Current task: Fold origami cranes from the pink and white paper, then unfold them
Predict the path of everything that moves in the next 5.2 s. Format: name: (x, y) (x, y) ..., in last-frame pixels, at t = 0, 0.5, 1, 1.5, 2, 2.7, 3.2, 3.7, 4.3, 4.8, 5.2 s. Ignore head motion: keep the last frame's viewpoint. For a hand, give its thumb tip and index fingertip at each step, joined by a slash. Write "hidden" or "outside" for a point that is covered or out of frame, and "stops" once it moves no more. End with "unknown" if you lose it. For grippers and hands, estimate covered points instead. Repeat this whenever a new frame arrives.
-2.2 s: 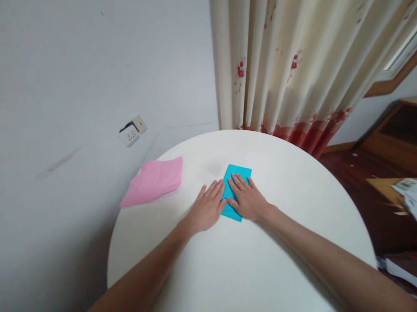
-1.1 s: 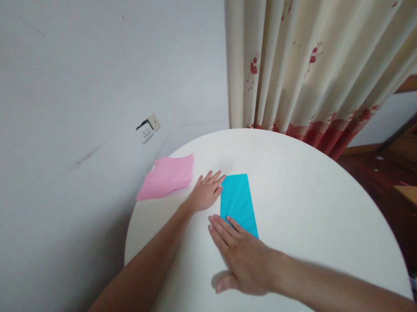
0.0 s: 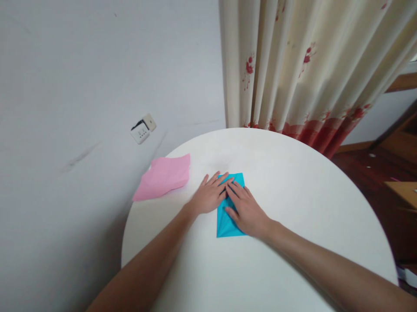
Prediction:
turquoise origami paper: (232, 204) (252, 185) (252, 188) (243, 190) (240, 191) (244, 191) (240, 190) stops
left hand: (228, 191)/(234, 178) (240, 203)/(244, 187) (249, 226)/(251, 199) (237, 200)/(235, 191) (229, 196)/(236, 182) (235, 193)/(236, 179) (234, 192)/(236, 180) (235, 194)/(236, 180) (233, 194)/(230, 179) (233, 193)/(234, 178) (235, 195)/(229, 178)
right hand: (227, 207)/(225, 187) (243, 189)/(251, 175) (244, 186)/(239, 173) (252, 185)/(258, 182) (234, 193)/(233, 178) (256, 181)/(264, 169) (237, 191)/(236, 177) (257, 178)/(263, 167) (241, 189)/(244, 174) (245, 186)/(243, 172) (247, 185)/(255, 172)

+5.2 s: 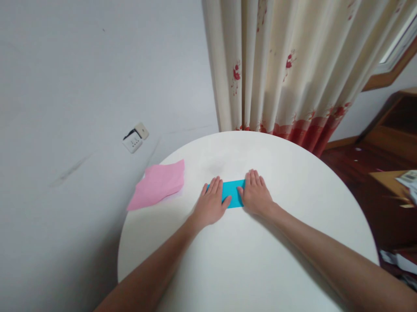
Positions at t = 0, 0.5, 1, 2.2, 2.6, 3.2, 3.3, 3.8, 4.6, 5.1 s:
turquoise origami paper: (233, 194) (234, 193) (238, 193) (237, 204) (235, 212) (232, 223) (234, 223) (238, 216) (232, 208) (231, 208)
left hand: (229, 197)/(223, 181) (228, 196)/(228, 182) (230, 197)/(229, 182) (209, 180)/(207, 176) (204, 174)/(207, 172) (234, 195)/(236, 183) (242, 206)/(244, 191) (242, 219)/(249, 203) (229, 197)/(231, 183) (230, 197)/(230, 183)
right hand: (240, 186)/(248, 173) (229, 196)/(227, 183) (244, 179)/(255, 167) (245, 183)/(249, 190) (238, 187)/(245, 198) (248, 167)/(242, 180) (249, 166)/(244, 180) (253, 183)/(248, 174) (231, 194)/(231, 179) (231, 194)/(231, 180)

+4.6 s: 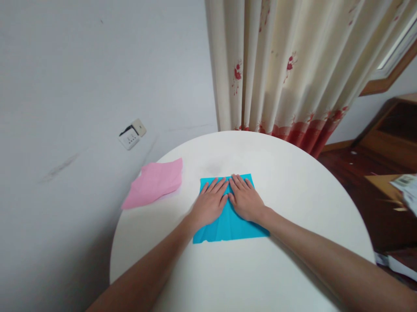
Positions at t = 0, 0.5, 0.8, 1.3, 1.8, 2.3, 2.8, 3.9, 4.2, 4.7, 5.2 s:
turquoise origami paper: (229, 208) (229, 208) (231, 210) (228, 214) (227, 213) (228, 214) (230, 217) (228, 218) (229, 219) stops
left hand: (227, 196)/(229, 182) (227, 197)/(228, 183) (227, 199)/(228, 184) (226, 199)/(228, 185) (227, 200)/(228, 184) (228, 200)/(229, 185) (230, 202)/(233, 189) (227, 198)/(226, 185) (231, 202)/(234, 188) (232, 204)/(235, 188) (228, 200)/(227, 183)
right hand: (229, 194)/(229, 179) (229, 194)/(229, 179) (229, 196)/(229, 180) (228, 200)/(226, 184) (237, 188)/(235, 176) (246, 177)/(245, 179) (243, 182)/(244, 170) (236, 200)/(227, 186) (236, 199)/(233, 181) (244, 182)/(243, 169) (230, 197)/(233, 176)

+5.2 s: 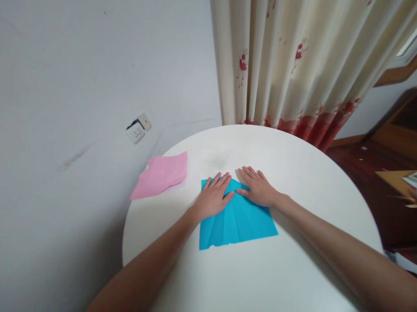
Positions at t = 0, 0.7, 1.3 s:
right hand: (236, 191)/(238, 170) (258, 169)/(260, 158) (235, 196)/(223, 181)

